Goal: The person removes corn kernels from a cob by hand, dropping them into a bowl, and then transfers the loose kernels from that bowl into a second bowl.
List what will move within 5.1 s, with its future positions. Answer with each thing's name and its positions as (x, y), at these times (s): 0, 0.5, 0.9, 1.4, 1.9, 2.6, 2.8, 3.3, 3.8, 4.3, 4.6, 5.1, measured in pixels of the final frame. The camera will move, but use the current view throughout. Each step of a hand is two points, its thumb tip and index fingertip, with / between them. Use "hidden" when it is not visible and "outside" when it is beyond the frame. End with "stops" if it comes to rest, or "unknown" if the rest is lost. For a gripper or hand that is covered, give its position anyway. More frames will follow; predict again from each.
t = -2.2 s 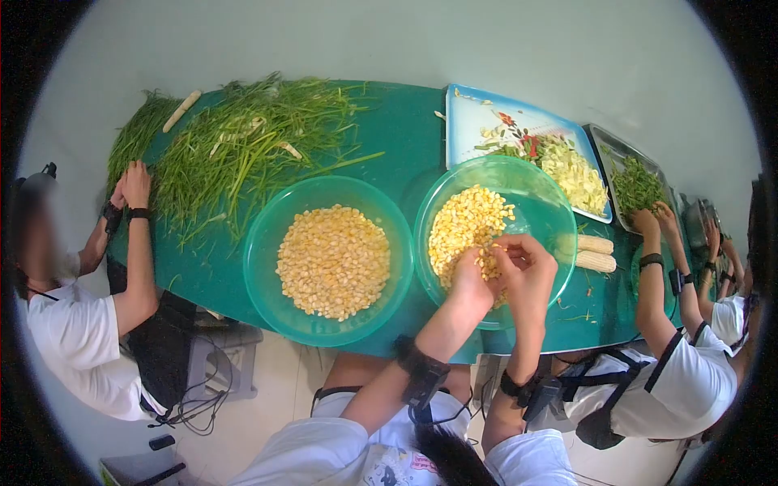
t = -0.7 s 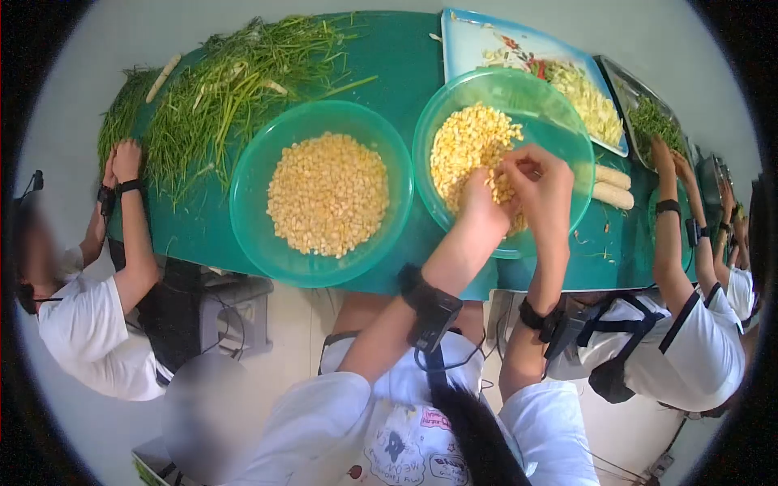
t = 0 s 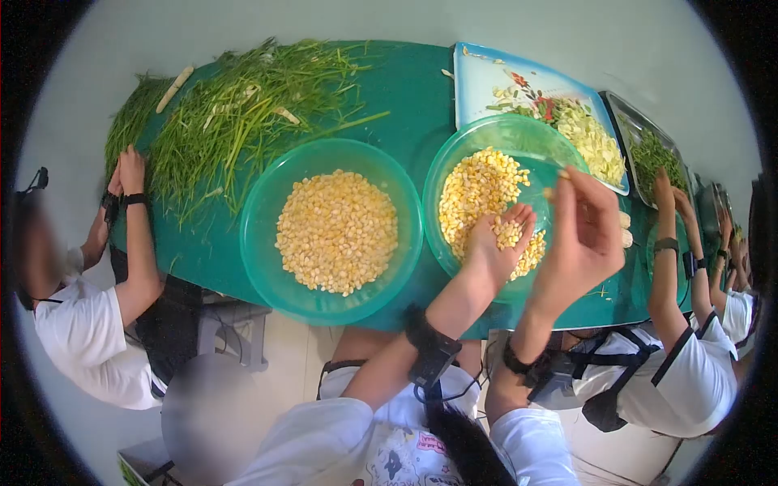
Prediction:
handful of yellow corn kernels: (507, 233) (503, 232) (497, 229) (488, 221) (490, 228) (498, 228) stops
left hand: (493, 215)/(517, 208) (492, 212)/(514, 206) (485, 209)/(499, 211) (480, 198)/(484, 199) (481, 207)/(488, 210) (490, 209)/(504, 203) (490, 208)/(500, 206) (492, 207)/(500, 212) (491, 209)/(511, 202) stops
right hand: (548, 185)/(554, 170) (526, 213)/(532, 199) (515, 245)/(524, 231) (513, 250)/(516, 240) (512, 247)/(513, 237) (524, 217)/(523, 207) (542, 207)/(540, 200) (532, 217)/(532, 207) (504, 238)/(507, 219) stops

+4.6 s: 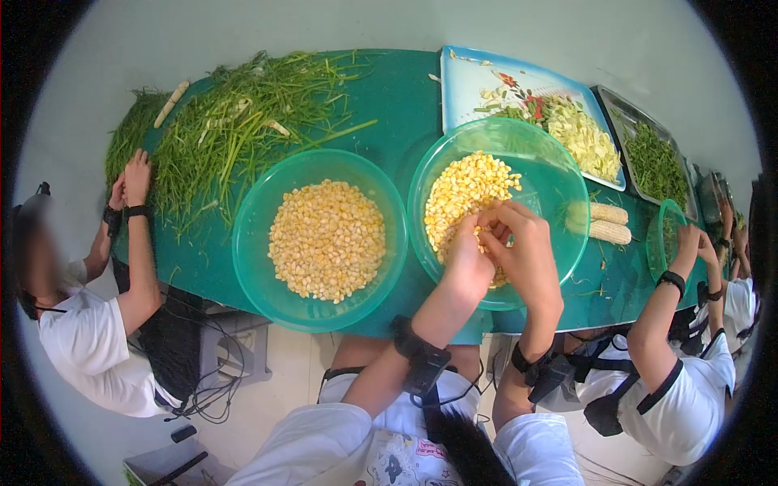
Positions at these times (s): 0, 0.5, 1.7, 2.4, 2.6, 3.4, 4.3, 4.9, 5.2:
handful of yellow corn kernels: (483, 237) (484, 235) (483, 234) (474, 213) (475, 215) (472, 212) (487, 221) stops
left hand: (476, 213)/(498, 205) (479, 213)/(499, 206) (471, 203)/(487, 195) (465, 190)/(473, 191) (470, 191)/(476, 189) (462, 191)/(476, 183) (475, 203)/(494, 190) (476, 207)/(494, 198) (480, 209)/(499, 197)
right hand: (489, 239)/(492, 222) (491, 237)/(494, 220) (467, 179)/(459, 152) (494, 253)/(496, 240) (511, 232)/(514, 224) (487, 258)/(489, 228) (510, 236)/(508, 203) (520, 203)/(523, 190) (455, 168)/(453, 137)

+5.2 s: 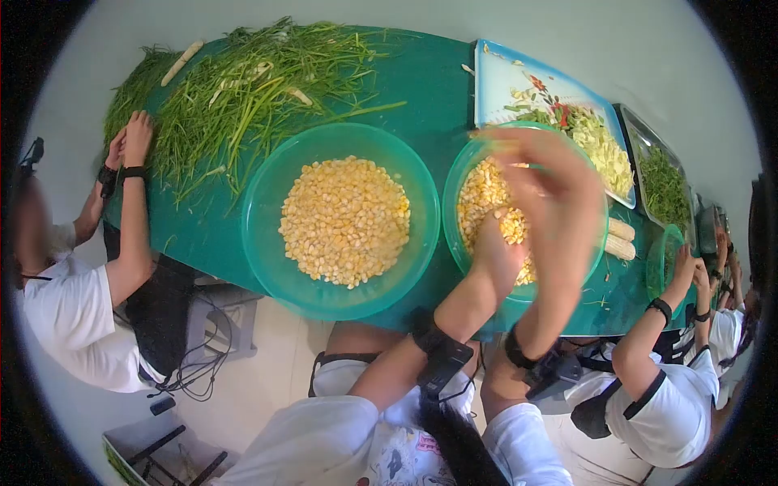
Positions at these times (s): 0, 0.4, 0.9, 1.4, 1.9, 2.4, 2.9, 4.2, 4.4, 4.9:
left hand: (510, 208)/(530, 199) (499, 207)/(522, 195) (493, 208)/(524, 199) (498, 204)/(520, 199) (498, 205)/(522, 199) (493, 209)/(527, 200) (494, 207)/(522, 200) (494, 208)/(519, 204) (496, 207)/(520, 202) (503, 213)/(519, 206)
right hand: (513, 167)/(515, 135) (529, 229)/(530, 198) (519, 229)/(520, 209) (572, 210)/(572, 203) (518, 197)/(517, 177) (513, 235)/(518, 211) (553, 231)/(559, 220) (526, 254)/(532, 244) (555, 230)/(561, 220) (521, 236)/(524, 218)

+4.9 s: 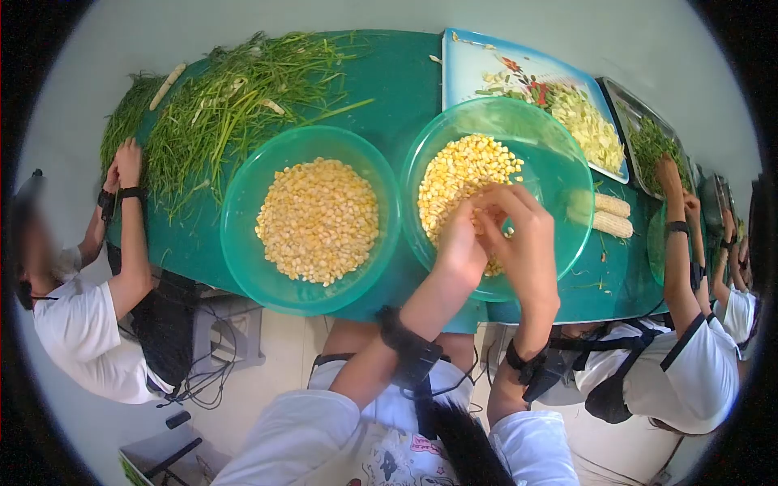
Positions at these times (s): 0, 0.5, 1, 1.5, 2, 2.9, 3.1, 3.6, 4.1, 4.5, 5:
handful of yellow corn kernels: (479, 220) (479, 214) (485, 213) (479, 214) (474, 214) (482, 210) (481, 208) (477, 202) (479, 202) stops
left hand: (474, 198)/(492, 189) (472, 194)/(496, 183) (477, 192)/(494, 186) (470, 192)/(488, 185) (470, 191)/(472, 201) (478, 187)/(479, 191) (478, 187)/(480, 190) (472, 182)/(476, 184) (469, 180)/(473, 184) (470, 182)/(480, 179) (473, 186)/(485, 182)
right hand: (488, 218)/(489, 199) (482, 224)/(485, 203) (527, 166)/(529, 158) (471, 193)/(463, 173) (526, 206)/(521, 185) outside (573, 361)/(549, 342) (510, 220)/(514, 199) (495, 239)/(498, 223) (514, 210)/(519, 204) (524, 210)/(529, 197)

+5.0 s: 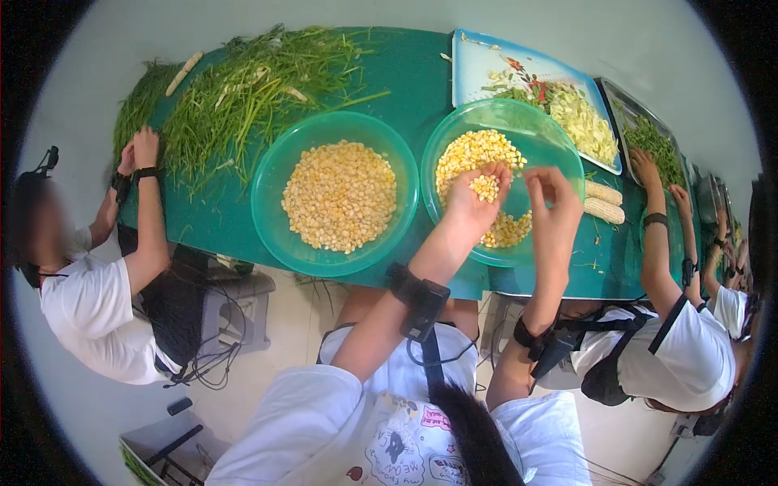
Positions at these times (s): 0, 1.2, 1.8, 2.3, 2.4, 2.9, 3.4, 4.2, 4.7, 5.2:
left hand: (479, 168)/(490, 165) (483, 168)/(496, 161) (482, 173)/(504, 166) (485, 177)/(497, 169) (483, 176)/(497, 164) (490, 170)/(513, 163) (493, 175)/(507, 170) (481, 170)/(502, 164) (491, 178)/(507, 171) (485, 174)/(507, 170)
right hand: (523, 187)/(527, 177) (530, 190)/(528, 171) (502, 193)/(504, 181) (452, 132)/(457, 105) (457, 144)/(459, 113) (504, 190)/(507, 176) (573, 158)/(573, 152) (493, 187)/(496, 174) (542, 188)/(544, 181) (486, 167)/(484, 137)

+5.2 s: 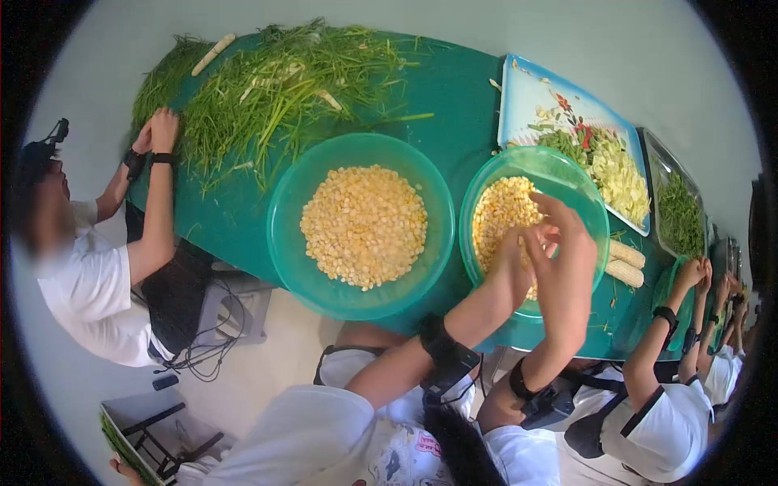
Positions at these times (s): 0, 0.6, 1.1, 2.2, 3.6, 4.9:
right hand: (531, 234)/(535, 201) (547, 259)/(554, 247) (518, 228)/(524, 201) (602, 240)/(607, 231) (647, 276)/(656, 269) (561, 256)/(566, 250)

